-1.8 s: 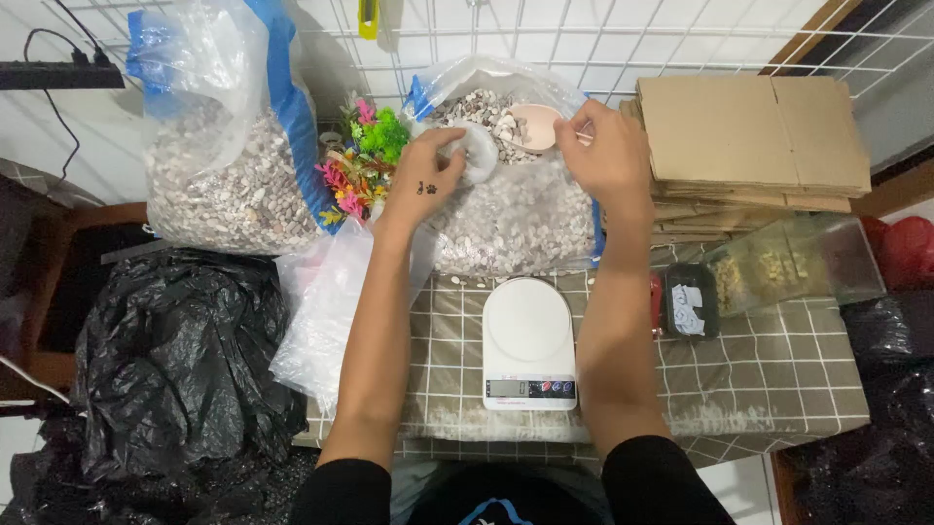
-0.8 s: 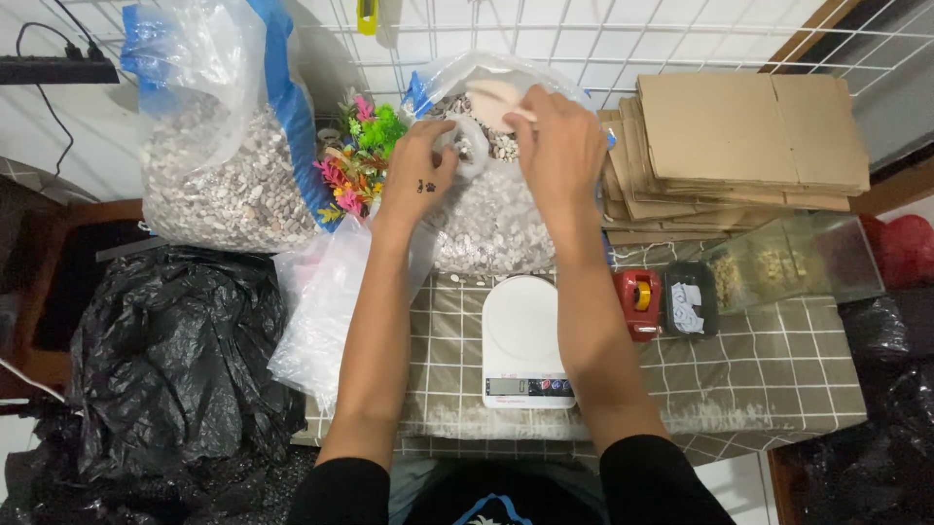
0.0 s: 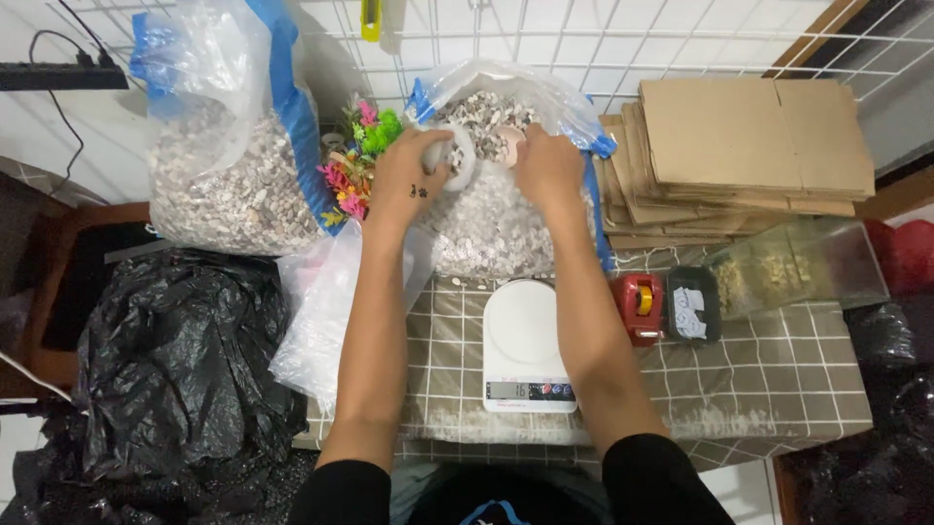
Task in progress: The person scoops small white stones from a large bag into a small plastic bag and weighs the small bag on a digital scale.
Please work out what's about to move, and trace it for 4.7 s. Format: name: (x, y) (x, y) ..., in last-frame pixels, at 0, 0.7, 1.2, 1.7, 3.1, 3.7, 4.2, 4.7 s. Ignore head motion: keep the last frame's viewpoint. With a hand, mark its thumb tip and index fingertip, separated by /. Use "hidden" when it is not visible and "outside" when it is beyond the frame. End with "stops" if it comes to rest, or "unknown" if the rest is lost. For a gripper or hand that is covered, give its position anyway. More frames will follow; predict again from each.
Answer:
pale pink plastic scoop: (509, 143) (527, 126) (495, 139) (490, 131) (528, 132) (508, 140) (532, 120) (504, 138)
left hand: (442, 166)/(453, 140) (460, 156)/(462, 131) (454, 154)/(460, 127) (450, 156)/(457, 126) (426, 173)/(442, 160) (449, 167)/(449, 144) (460, 155)/(472, 135) (462, 153)/(470, 132)
right hand: (523, 144)/(528, 150) (547, 125)/(560, 140) (517, 132)/(534, 145) (503, 133)/(522, 138) (551, 132)/(560, 133) (522, 134)/(528, 140) (558, 115)/(566, 137) (525, 130)/(542, 150)

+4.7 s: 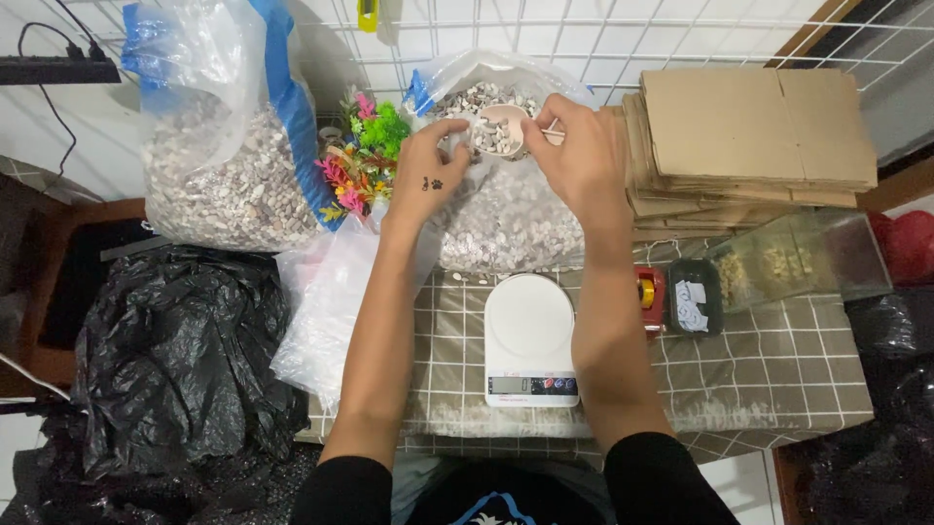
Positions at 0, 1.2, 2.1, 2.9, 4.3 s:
pale pink plastic scoop: (505, 130) (533, 124) (531, 129) (532, 99) (495, 123)
right hand: (526, 121)/(544, 142) (545, 121)/(559, 121) (543, 119)/(551, 135) (566, 95)/(573, 125) (518, 114)/(534, 132)

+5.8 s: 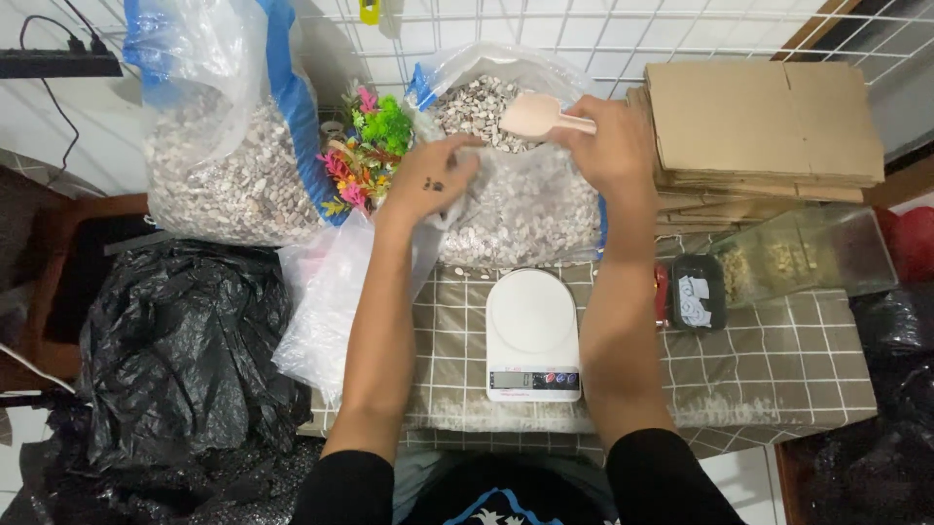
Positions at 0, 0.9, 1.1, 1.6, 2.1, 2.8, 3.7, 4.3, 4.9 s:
pale pink plastic scoop: (531, 115) (491, 137) (504, 128) (483, 126) (541, 143) (526, 131) (522, 121) (489, 127) (535, 134)
small clear plastic bag: (458, 182) (451, 200) (445, 203) (446, 205) (449, 190) (462, 199) (476, 166) (470, 165) (462, 164)
left hand: (475, 151)/(485, 146) (470, 174)/(474, 164) (465, 175)/(469, 165) (466, 174)/(469, 165) (480, 179)/(471, 167) (461, 191)/(469, 194) (469, 139)/(485, 108) (452, 134)/(478, 107) (433, 134)/(450, 140)
right hand: (550, 133)/(567, 121) (521, 136)/(522, 140) (534, 128)/(541, 130) (514, 139)/(521, 136) (574, 137)/(583, 135) (541, 132)/(551, 135) (554, 124)/(563, 134) (516, 132)/(517, 144) (558, 128)/(567, 110)

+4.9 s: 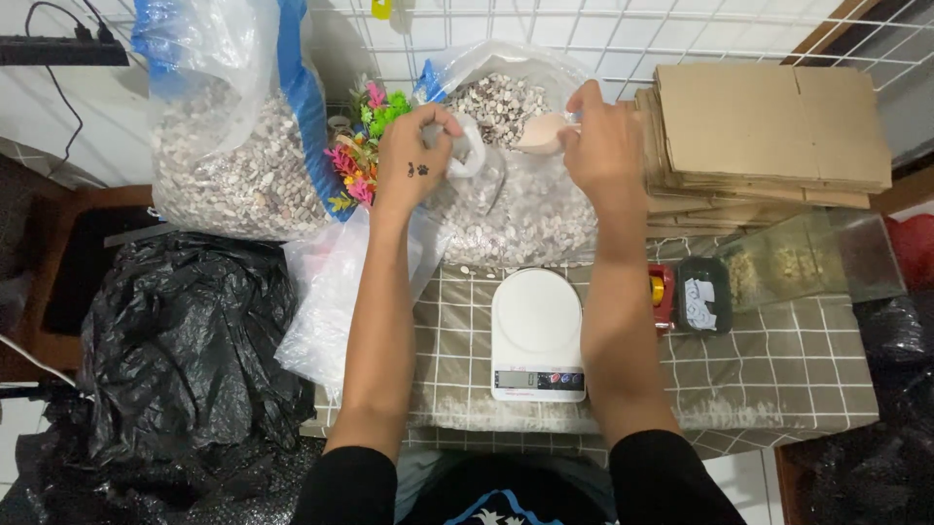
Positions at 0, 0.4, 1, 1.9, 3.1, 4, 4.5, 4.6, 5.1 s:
pale pink plastic scoop: (543, 134) (528, 132) (535, 112) (520, 117) (524, 132) (550, 99) (521, 114) (515, 115) (490, 110)
small clear plastic bag: (470, 163) (471, 156) (485, 140) (474, 152) (457, 154) (468, 149) stops
left hand: (441, 133)/(459, 139) (456, 139)/(475, 114) (473, 138)/(485, 86) (487, 146)/(490, 98) (427, 135)/(449, 126) (459, 131)/(475, 91) (459, 131)/(475, 86) (460, 127)/(473, 81) (457, 125)/(454, 71)
right hand: (566, 129)/(575, 111) (548, 132)/(554, 128) (563, 118)/(562, 113) (547, 120)/(550, 110) (542, 134)/(546, 124) (583, 108)/(585, 105) (550, 119)/(548, 109) (535, 120)/(540, 114) (515, 121)/(509, 112)

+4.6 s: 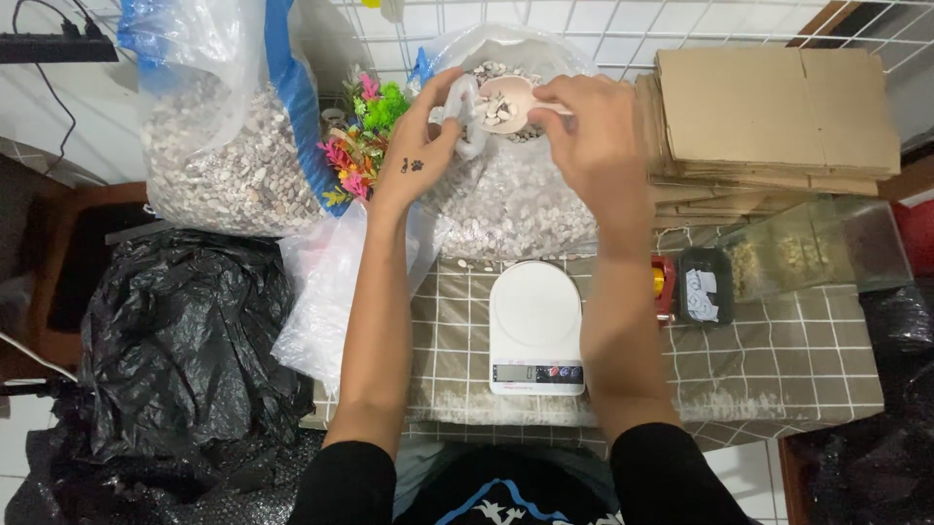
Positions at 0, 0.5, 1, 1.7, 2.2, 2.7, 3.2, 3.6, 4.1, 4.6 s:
pale pink plastic scoop: (506, 104) (481, 99) (524, 74) (531, 100) (551, 89) (516, 99) (489, 99) (483, 98) (518, 94) (494, 127)
small clear plastic bag: (464, 134) (460, 136) (459, 135) (452, 139) (457, 138) (464, 143) (462, 145) (461, 146) (456, 141) (447, 153)
left hand: (451, 118)/(464, 69) (448, 115)/(444, 59) (443, 116)/(436, 65) (430, 116)/(445, 107) (441, 111)/(460, 87) (448, 114)/(471, 82) (447, 108)/(468, 77) (444, 108)/(462, 80) (443, 110)/(451, 93) (411, 118)/(429, 120)
right hand: (527, 108)/(532, 102) (506, 110)/(500, 101) (550, 86)/(551, 68) (547, 113)/(553, 104) (581, 99)/(587, 97) (546, 101)/(552, 104) (511, 110)/(516, 99) (501, 110)/(499, 100) (539, 101)/(546, 90) (517, 107)/(524, 121)

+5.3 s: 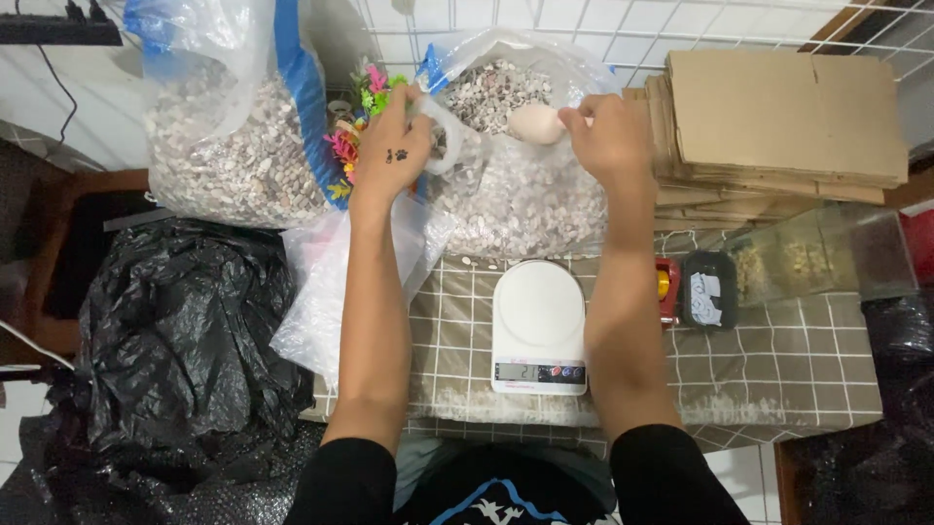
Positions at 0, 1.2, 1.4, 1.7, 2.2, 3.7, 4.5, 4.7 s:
pale pink plastic scoop: (536, 122) (567, 74) (575, 76) (519, 98) (515, 81) (564, 86) (504, 94) (509, 93)
small clear plastic bag: (452, 150) (475, 135) (477, 134) (481, 138) (478, 134) (473, 137) stops
left hand: (417, 119)/(420, 115) (454, 98)/(479, 76) (452, 120)/(482, 86) (474, 123)/(480, 90) (472, 124)/(474, 90) (458, 103)/(480, 91) (458, 103)/(474, 70) (459, 105)/(477, 72)
right hand: (566, 111)/(576, 130) (602, 89)/(601, 88) (613, 87)/(611, 84) (536, 111)/(545, 94) (527, 98)/(536, 82) (598, 94)/(595, 95) (529, 103)/(533, 97) (537, 105)/(536, 93)

